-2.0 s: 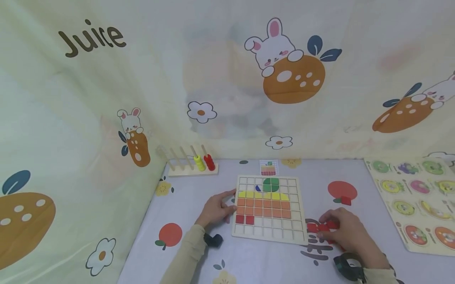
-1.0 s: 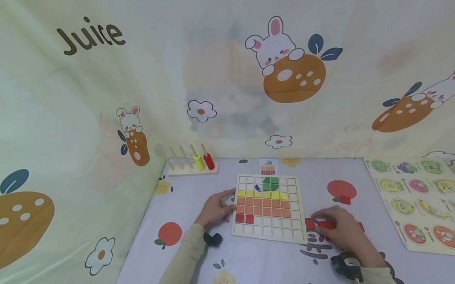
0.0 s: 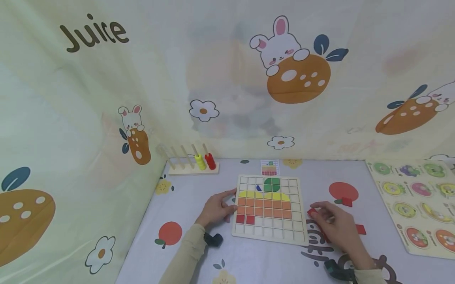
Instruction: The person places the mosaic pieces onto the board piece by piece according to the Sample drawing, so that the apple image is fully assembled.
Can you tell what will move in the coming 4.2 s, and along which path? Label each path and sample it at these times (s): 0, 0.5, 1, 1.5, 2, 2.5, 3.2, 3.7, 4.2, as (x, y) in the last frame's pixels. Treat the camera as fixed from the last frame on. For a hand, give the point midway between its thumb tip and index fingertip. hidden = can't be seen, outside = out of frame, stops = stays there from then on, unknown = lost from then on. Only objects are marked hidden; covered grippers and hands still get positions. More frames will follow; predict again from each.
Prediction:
red square mosaic tile: (312, 212) (289, 212) (274, 218) (268, 220) (261, 221) stops
right hand: (315, 207) (292, 208) (278, 216) (272, 218) (266, 219) stops

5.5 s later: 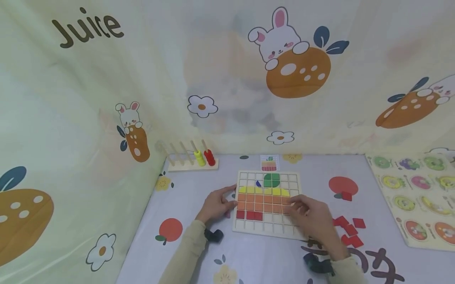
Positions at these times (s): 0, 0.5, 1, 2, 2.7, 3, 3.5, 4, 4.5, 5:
red square mosaic tile: (341, 221) (341, 221) (341, 219) (324, 205) (285, 213) (283, 214) (273, 219) stops
right hand: (293, 204) (345, 216) (344, 217) (326, 203) (289, 211) (286, 212) (278, 217) stops

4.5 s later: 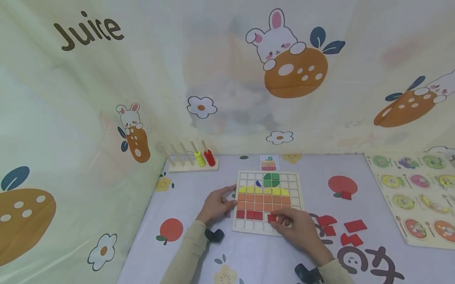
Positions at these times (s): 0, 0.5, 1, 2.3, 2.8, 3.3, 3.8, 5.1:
right hand: (278, 216) (277, 215) (277, 213) (338, 199) (341, 196) stops

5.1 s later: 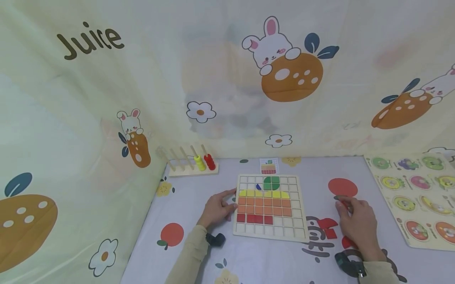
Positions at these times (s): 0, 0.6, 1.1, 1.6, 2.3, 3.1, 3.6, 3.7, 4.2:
red square mosaic tile: (346, 204) (346, 203) (345, 202) (330, 200) (293, 210) (286, 218) (283, 219) stops
right hand: (344, 200) (344, 200) (343, 198) (329, 195) (291, 206) (284, 218) stops

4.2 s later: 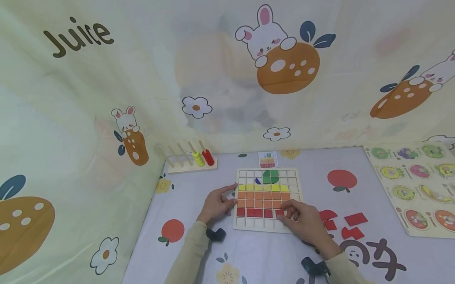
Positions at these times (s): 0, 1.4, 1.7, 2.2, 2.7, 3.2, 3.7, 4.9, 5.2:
right hand: (285, 210) (285, 211) (285, 210) (285, 210) (285, 211) (296, 201) (339, 208) (324, 211) (324, 208)

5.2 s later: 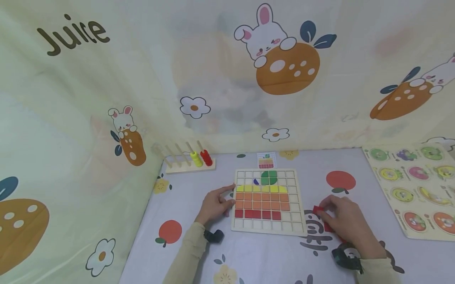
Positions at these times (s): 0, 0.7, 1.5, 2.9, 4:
red square mosaic tile: (318, 210) (303, 206) (293, 211) (286, 215) (286, 216)
right hand: (323, 210) (306, 204) (296, 209) (293, 213) (329, 219)

